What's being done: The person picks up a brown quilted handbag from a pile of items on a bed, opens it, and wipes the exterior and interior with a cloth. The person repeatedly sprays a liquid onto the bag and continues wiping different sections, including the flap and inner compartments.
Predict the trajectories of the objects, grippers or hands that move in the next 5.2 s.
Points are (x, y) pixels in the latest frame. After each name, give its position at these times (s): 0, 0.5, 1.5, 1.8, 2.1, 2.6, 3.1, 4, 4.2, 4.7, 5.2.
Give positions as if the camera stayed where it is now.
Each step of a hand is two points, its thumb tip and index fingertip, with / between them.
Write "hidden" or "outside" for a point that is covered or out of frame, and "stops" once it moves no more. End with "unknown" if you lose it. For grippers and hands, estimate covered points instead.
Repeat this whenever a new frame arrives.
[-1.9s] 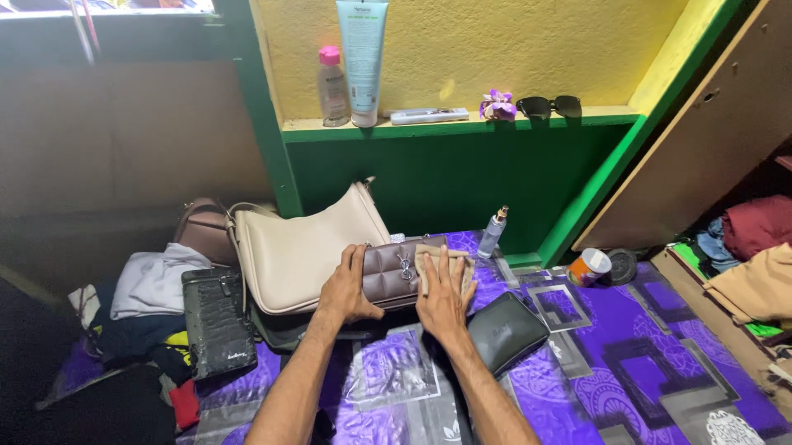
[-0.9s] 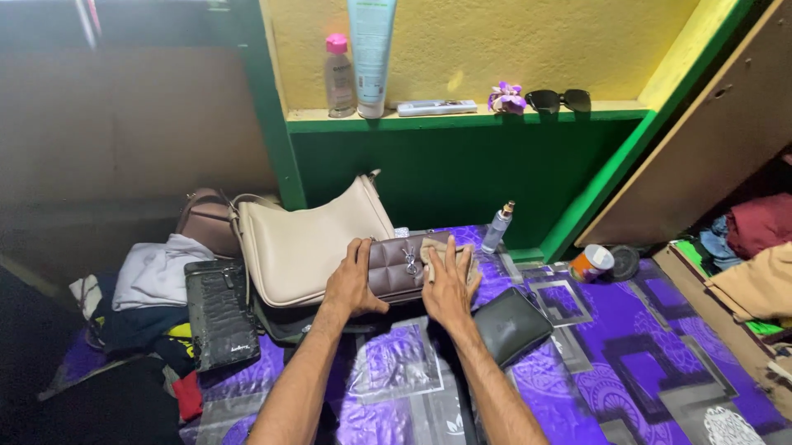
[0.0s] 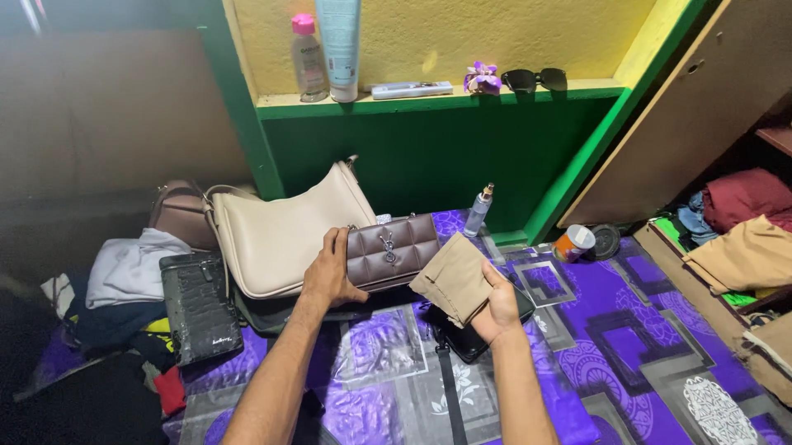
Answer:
beige cloth: (454, 279) (403, 256) (408, 264) (411, 271) (411, 253) (416, 197) (436, 244) (419, 239) (416, 253) (435, 252) (407, 267)
right hand: (480, 263)/(464, 256) (381, 276)/(380, 250) (385, 278)/(385, 251) (381, 284)/(380, 257) (377, 273)/(376, 245) (384, 235)/(383, 214) (397, 271)/(392, 246) (380, 262)/(380, 237) (383, 275)/(382, 249) (431, 223)/(421, 220) (390, 292)/(395, 262)

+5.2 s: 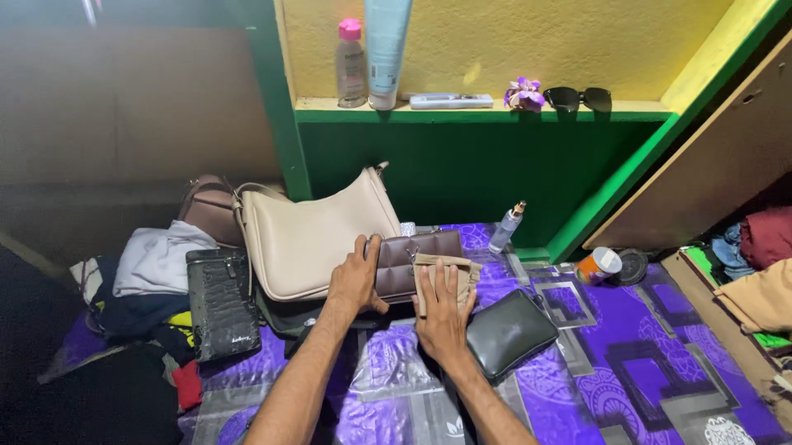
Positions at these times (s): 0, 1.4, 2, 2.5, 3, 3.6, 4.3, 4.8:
brown quilted handbag: (408, 263) (402, 262) (415, 262) (418, 264) (418, 265) (421, 266) (418, 270) (407, 303)
beige cloth: (447, 279) (433, 241) (462, 290) (490, 279) (510, 283) stops
left hand: (383, 315)/(377, 236) (381, 310)/(376, 234) (381, 312)/(376, 234) (384, 314)/(376, 235) (397, 311)/(378, 237) (411, 305)/(422, 240) (418, 309)/(415, 246) (423, 286)/(399, 270)
right hand: (413, 298)/(420, 269) (400, 258)/(405, 236) (428, 296)/(425, 281) (462, 275)/(471, 263) (448, 276)/(459, 265) (434, 299)/(458, 232) (438, 310)/(424, 243) (456, 274)/(435, 254)

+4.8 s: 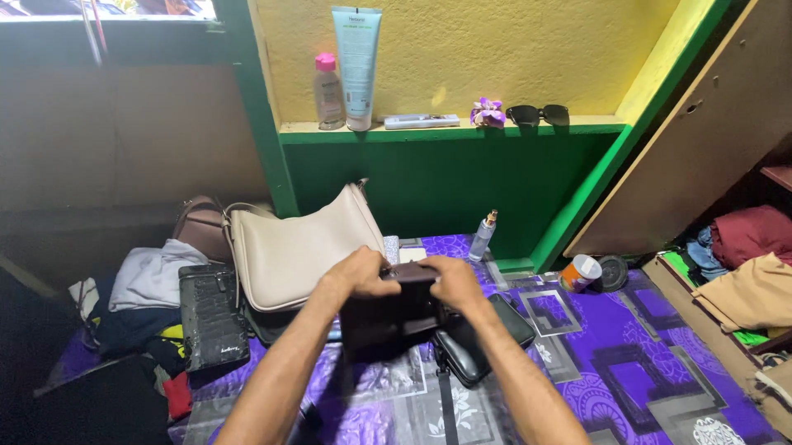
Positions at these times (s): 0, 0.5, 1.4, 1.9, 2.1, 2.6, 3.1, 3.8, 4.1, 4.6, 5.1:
brown quilted handbag: (392, 309) (395, 296) (395, 272) (400, 254) (397, 259) stops
beige cloth: (413, 255) (413, 255) hidden hidden hidden (461, 283) (462, 281) (440, 252) (438, 251) (396, 280) (439, 271)
left hand: (406, 291)/(384, 278) (365, 236)/(358, 244) (346, 212)/(329, 217) (379, 293)/(365, 228) (378, 293)/(363, 235) (380, 291)/(362, 238) (381, 291)/(361, 238) (383, 279)/(363, 240) (364, 254)/(363, 241) (354, 254)/(363, 242) (356, 254)/(364, 242)
right hand: (438, 281)/(418, 262) (422, 251)/(432, 238) (447, 237)/(443, 247) (445, 224)/(442, 234) (446, 230)/(440, 238) (465, 281)/(476, 274) (456, 282)/(466, 281) (439, 277)/(459, 239) (432, 277)/(436, 245) (390, 321)/(374, 283) (442, 311)/(429, 274)

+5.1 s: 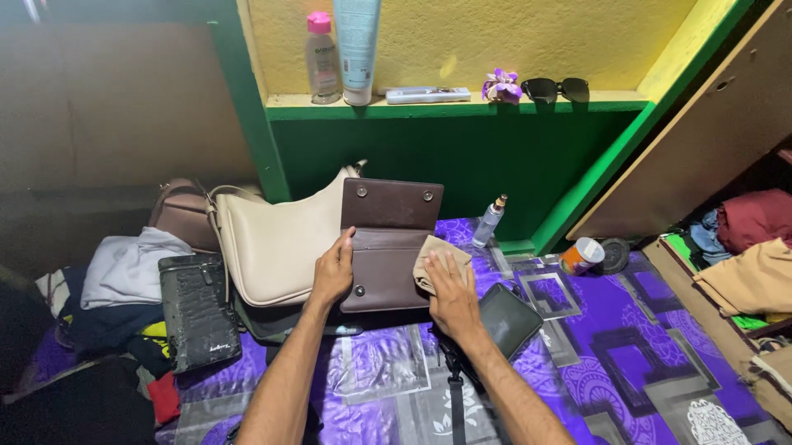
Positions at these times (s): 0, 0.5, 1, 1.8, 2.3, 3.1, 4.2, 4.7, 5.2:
beige cloth: (441, 263) (461, 262) (474, 257) (467, 273) stops
clear spray bottle with gold nozzle: (490, 220) (490, 220) (490, 220) (490, 217) (481, 253) (418, 241) (480, 222) (483, 226) (481, 231)
right hand: (438, 298)/(424, 261) (466, 253)/(462, 253) (490, 249)/(507, 232) (478, 217)/(493, 211) (485, 227)/(463, 198) (405, 238)/(408, 204) (469, 216)/(494, 189) (473, 219)/(491, 201) (464, 263)/(487, 245)

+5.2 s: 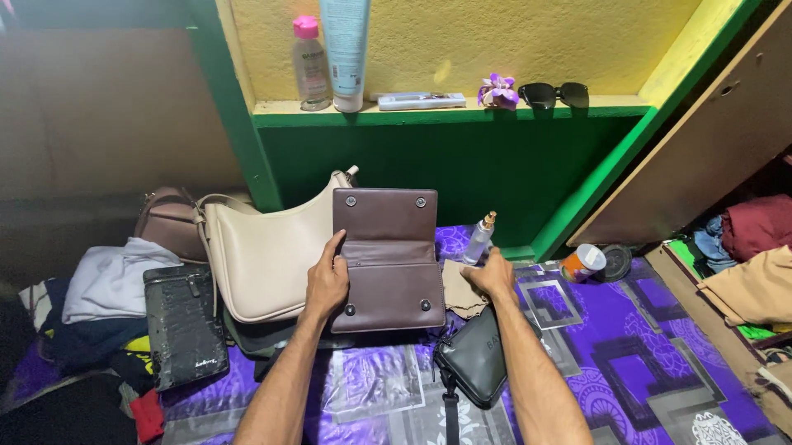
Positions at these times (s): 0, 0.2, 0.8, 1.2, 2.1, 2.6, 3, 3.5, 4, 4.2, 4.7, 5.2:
beige cloth: (462, 288) (460, 290) (412, 233) (424, 236) (397, 226) (361, 238) (417, 241) (406, 255) (411, 197) (369, 231) (418, 226) (389, 243)
left hand: (339, 259)/(344, 229) (338, 260)/(343, 231) (339, 262)/(345, 230) (344, 256)/(342, 235) (335, 260)/(338, 235) (333, 260)/(332, 242) (333, 258)/(330, 247) (334, 260)/(331, 246) (344, 259)/(338, 241) stops
right hand: (462, 272)/(486, 253) (464, 278)/(471, 267) (402, 254)/(415, 239) (421, 243)/(436, 237) (409, 249)/(394, 215) (373, 276)/(340, 242) (420, 262)/(405, 235) (420, 281)/(394, 260) (414, 223)/(422, 185) (373, 270)/(357, 221) (419, 260)/(409, 216) (403, 279)/(374, 250)

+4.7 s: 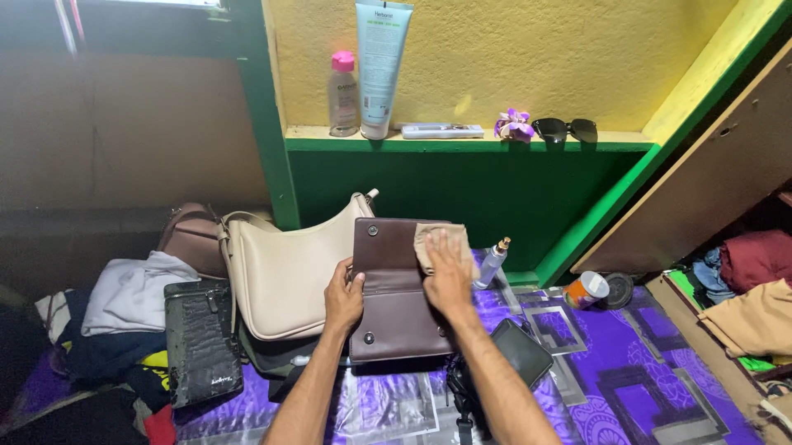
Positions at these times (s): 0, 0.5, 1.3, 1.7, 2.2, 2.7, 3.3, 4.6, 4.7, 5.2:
brown quilted handbag: (401, 290) (399, 291) (405, 285) (401, 290) (399, 291) (404, 292) (402, 263) (382, 263) stops
beige cloth: (443, 248) (414, 263) (381, 275) (408, 259) (475, 239) (420, 285) (433, 245) (410, 259) (396, 266) (442, 228)
left hand: (360, 276)/(357, 257) (360, 275)/(357, 257) (358, 275)/(357, 257) (362, 265)/(362, 262) (355, 262)/(354, 263) (360, 254)/(364, 271) (354, 221)/(365, 242) (331, 230)/(349, 247) (327, 232)/(346, 246) (330, 231)/(349, 240)
right hand: (433, 280)/(425, 237) (419, 298)/(391, 269) (379, 304)/(354, 270) (410, 256)/(414, 254) (473, 235)/(483, 229) (404, 322)/(394, 270) (438, 272)/(434, 239) (401, 285)/(388, 257) (385, 292)/(371, 259) (454, 258)/(450, 226)

